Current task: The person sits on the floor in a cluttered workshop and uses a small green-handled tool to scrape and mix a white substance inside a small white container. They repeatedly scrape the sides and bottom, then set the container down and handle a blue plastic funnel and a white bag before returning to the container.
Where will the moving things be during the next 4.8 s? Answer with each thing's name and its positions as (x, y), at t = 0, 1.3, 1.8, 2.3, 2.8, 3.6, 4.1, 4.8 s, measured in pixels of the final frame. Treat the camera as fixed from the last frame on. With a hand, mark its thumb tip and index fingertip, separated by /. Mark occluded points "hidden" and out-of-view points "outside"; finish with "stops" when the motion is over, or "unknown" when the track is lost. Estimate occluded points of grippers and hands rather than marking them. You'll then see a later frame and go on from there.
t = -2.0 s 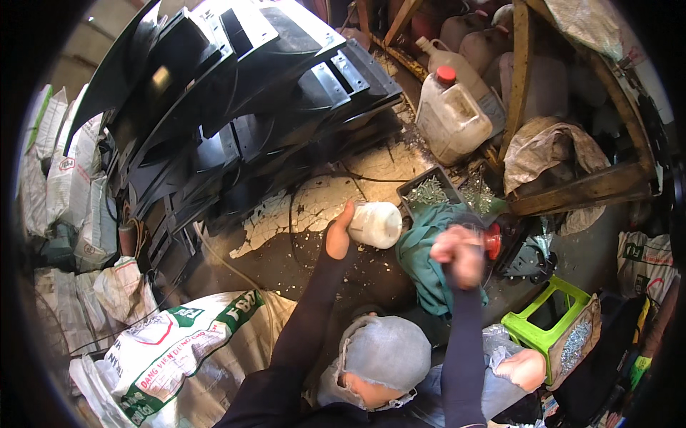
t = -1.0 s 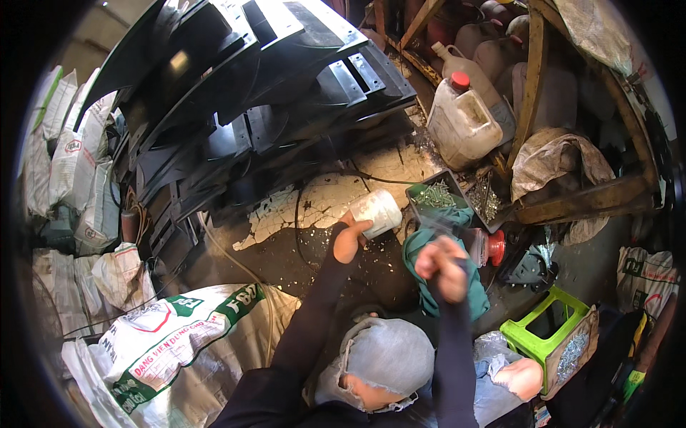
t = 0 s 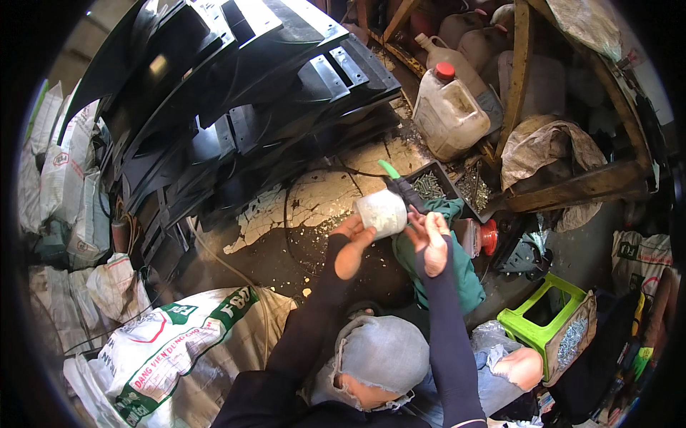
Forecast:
white plastic cup: (382, 214) (313, 243) (319, 231) (336, 231) (352, 235) (356, 237) (354, 237) (357, 232)
green-handled knife wrapped in black tape: (405, 189) (365, 212) (365, 209) (370, 242) (358, 234) (362, 243) (362, 246) (363, 239)
left hand: (374, 230)/(376, 213) (285, 224)/(312, 221) (278, 219)/(314, 209) (290, 205)/(332, 201) (314, 198)/(364, 206) (325, 193)/(367, 208) (322, 194)/(369, 211) (328, 185)/(371, 207)
right hand: (435, 214)/(426, 220) (367, 223)/(374, 204) (370, 221)/(373, 212) (404, 258)/(395, 242) (379, 252)/(379, 237) (381, 261)/(378, 249) (378, 263)/(380, 256) (383, 257)/(379, 247)

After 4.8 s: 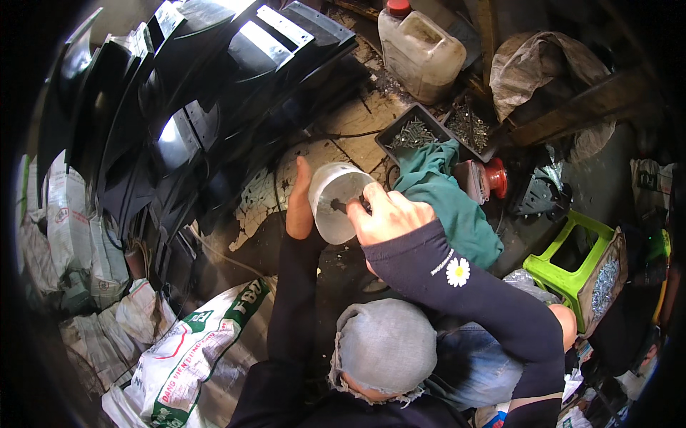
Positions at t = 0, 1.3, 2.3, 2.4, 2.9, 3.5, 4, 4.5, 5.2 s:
white plastic cup: (339, 200) (343, 202) (343, 198) (342, 200) (342, 196) (343, 199) (339, 191) (330, 193) (308, 168)
green-handled knife wrapped in black tape: (341, 207) (341, 196) (341, 199) (341, 191) (340, 193) (342, 193) (421, 139) (452, 125) (478, 143)
left hand: (295, 157)/(349, 169) (303, 173)/(350, 171) (298, 172)/(352, 167) (296, 171)/(351, 165) (298, 167)/(350, 164) (298, 169)/(351, 164) (289, 172)/(335, 161) (341, 199)/(315, 169) (326, 172)/(292, 153)
right hand: (367, 223)/(360, 211) (370, 222)/(360, 202) (364, 233)/(356, 211) (364, 227)/(357, 202) (362, 230)/(354, 208) (367, 227)/(360, 202) (447, 169)/(440, 139) (471, 154)/(471, 123) (494, 174)/(494, 150)

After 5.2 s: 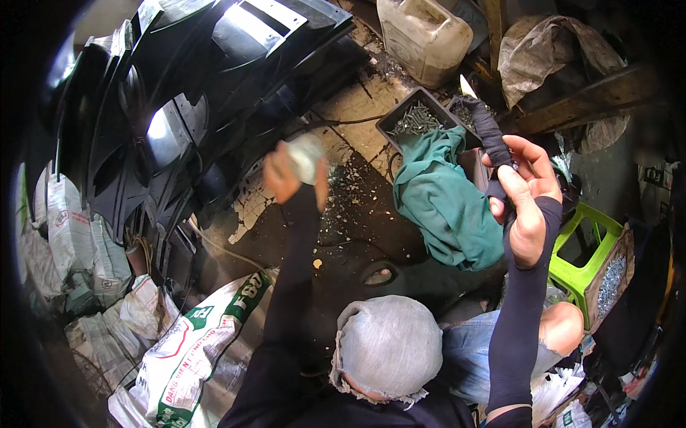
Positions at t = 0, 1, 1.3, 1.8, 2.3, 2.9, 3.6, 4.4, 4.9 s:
white plastic cup: (305, 157) (354, 241) (348, 245) (329, 202) (319, 175) (357, 181) (384, 171) (361, 159) (363, 169)
green-handled knife wrapped in black tape: (489, 132) (384, 169) (372, 187) (350, 131) (336, 157) (433, 117) (399, 139) (403, 157) (401, 161)
left hand: (324, 160)/(288, 142) (339, 226)/(364, 199) (350, 249)/(358, 211) (315, 219)/(310, 152) (309, 171)/(300, 148) (354, 199)/(355, 159) (397, 202)/(366, 139) (335, 151)/(348, 137) (331, 153)/(350, 146)
right hand: (507, 166)/(507, 140) (402, 168)/(406, 136) (388, 197)/(392, 186) (378, 173)/(365, 168) (362, 190)/(353, 188) (478, 182)/(463, 197) (437, 166)/(430, 178) (451, 175)/(448, 191) (438, 184)/(436, 200)

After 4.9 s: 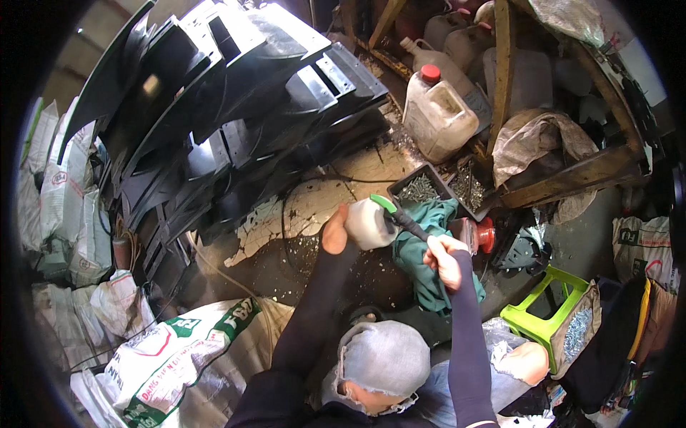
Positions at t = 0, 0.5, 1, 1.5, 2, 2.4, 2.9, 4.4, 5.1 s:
white plastic cup: (371, 224) (370, 209) (376, 223) (401, 231) (389, 219) (383, 219) (301, 246) (365, 221) (341, 227)
green-handled knife wrapped in black tape: (406, 221) (395, 245) (400, 197) (407, 191) (451, 175) (508, 241) (448, 210) (430, 214) (439, 215)
left hand: (347, 205)/(363, 202) (369, 224)/(364, 202) (364, 222)/(365, 206) (399, 257)/(383, 205) (398, 243)/(366, 194) (389, 236)/(369, 184) (357, 252)/(349, 226) (377, 240)/(351, 195) (304, 214)/(330, 198)
right hand: (432, 243)/(429, 255) (432, 252)/(432, 261) (426, 229)/(420, 231) (430, 228)/(422, 220) (480, 219)/(468, 226) (471, 239)/(467, 244) (476, 236)/(468, 241) (462, 247)/(459, 266) (473, 242)/(461, 260)

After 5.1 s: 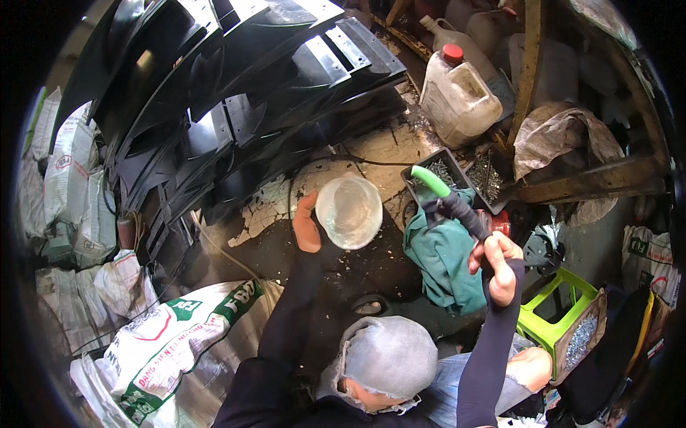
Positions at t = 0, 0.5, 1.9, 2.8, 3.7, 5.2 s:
white plastic cup: (349, 212) (371, 211) (369, 230) (355, 223) (359, 217) (355, 216)
green-handled knife wrapped in black tape: (457, 207) (413, 215) (392, 245) (419, 264) (357, 236) (395, 223)
left hand: (310, 197)/(339, 181) (323, 186)/(364, 183) (330, 185)/(377, 203) (305, 186)/(355, 175) (318, 199)/(357, 166) (324, 195)/(348, 174)
right hand: (491, 239)/(476, 258) (440, 252)/(450, 255) (399, 267)/(402, 256) (423, 285)/(422, 237) (370, 258)/(370, 247) (402, 243)/(405, 232)

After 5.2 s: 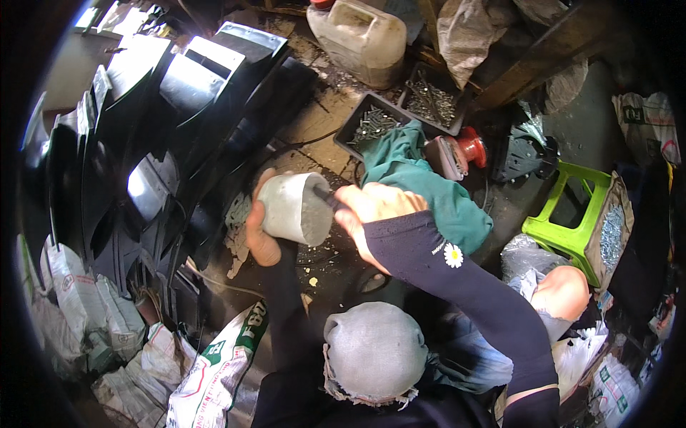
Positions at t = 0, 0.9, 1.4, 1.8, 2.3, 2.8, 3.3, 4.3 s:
white plastic cup: (295, 208) (296, 207) (297, 211) (293, 215) (279, 223) (277, 222) (269, 218) (288, 206)
green-handled knife wrapped in black tape: (329, 199) (317, 213) (318, 225) (314, 228) (315, 230) (310, 252) (325, 244) (321, 239)
left hand: (251, 205)/(272, 170) (251, 194)/(280, 169) (251, 203)/(276, 171) (242, 215)/(269, 170) (230, 225)/(257, 170) (228, 225)/(254, 166) (216, 224)/(244, 165) (231, 211)/(274, 164)
right hand: (345, 216)/(345, 202) (336, 238)/(333, 224) (339, 246)/(335, 233) (335, 250)/(326, 235) (333, 247)/(339, 244) (337, 245)/(340, 243) (336, 263)/(340, 245) (335, 250)/(342, 237)

